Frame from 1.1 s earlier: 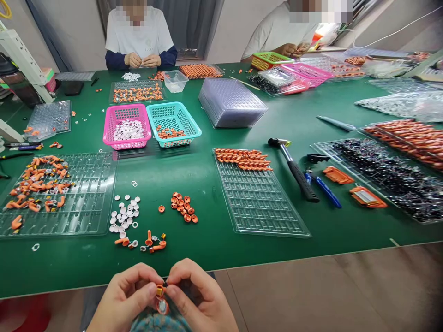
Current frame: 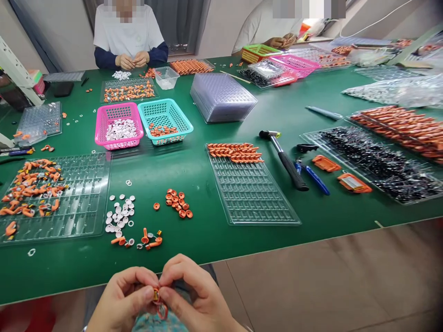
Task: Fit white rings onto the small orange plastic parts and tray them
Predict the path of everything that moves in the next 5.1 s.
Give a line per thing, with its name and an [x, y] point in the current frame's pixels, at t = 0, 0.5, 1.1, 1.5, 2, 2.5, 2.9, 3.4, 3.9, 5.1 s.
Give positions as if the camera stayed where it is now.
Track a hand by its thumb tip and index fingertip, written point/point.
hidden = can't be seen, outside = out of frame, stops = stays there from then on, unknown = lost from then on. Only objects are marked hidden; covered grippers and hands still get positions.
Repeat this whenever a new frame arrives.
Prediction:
small orange plastic earbud part: [159, 300] [162, 297] [162, 304] [162, 304] [162, 304] [164, 294] [162, 294] [162, 303] [160, 297] [158, 283]
left hand: [160, 288]/[158, 291] [161, 304]/[159, 288] [162, 305]/[158, 296] [163, 305]/[164, 301] [164, 307]/[165, 300] [166, 297]/[161, 292] [163, 297]/[162, 290] [165, 303]/[162, 299] [164, 296]/[161, 293] [160, 294]/[164, 276]
right hand: [162, 291]/[162, 293] [164, 285]/[165, 288] [165, 311]/[155, 302] [165, 309]/[162, 308] [168, 311]/[161, 309] [171, 289]/[168, 294] [165, 292]/[166, 291] [166, 293]/[169, 290] [164, 290]/[169, 289] [167, 288]/[162, 289]

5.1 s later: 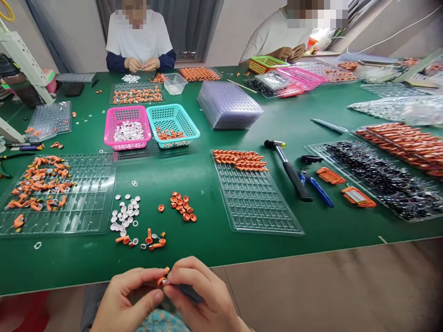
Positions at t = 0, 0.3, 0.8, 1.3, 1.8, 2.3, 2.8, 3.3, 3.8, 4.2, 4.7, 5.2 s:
small orange plastic earbud part: [163, 281] [161, 285] [161, 286] [162, 288] [159, 285] [159, 283] [158, 281] [160, 270] [159, 271] [157, 273] [160, 277] [161, 279]
left hand: [164, 292]/[168, 275] [165, 294]/[166, 280] [166, 294]/[169, 278] [168, 296]/[171, 283] [166, 286]/[166, 282] [164, 284]/[165, 287] [161, 282]/[162, 286] [163, 276]/[165, 265] [161, 276]/[162, 264] [164, 274]/[161, 269] [161, 276]/[168, 277] [164, 281]/[166, 279]
right hand: [171, 287]/[167, 287] [172, 277]/[170, 283] [173, 285]/[161, 287] [167, 288]/[168, 294] [172, 289]/[160, 288] [171, 288]/[156, 287] [169, 285]/[158, 284] [170, 278]/[166, 276] [173, 280]/[166, 278] [171, 288]/[160, 285] [170, 287]/[162, 283] [169, 286]/[165, 283]

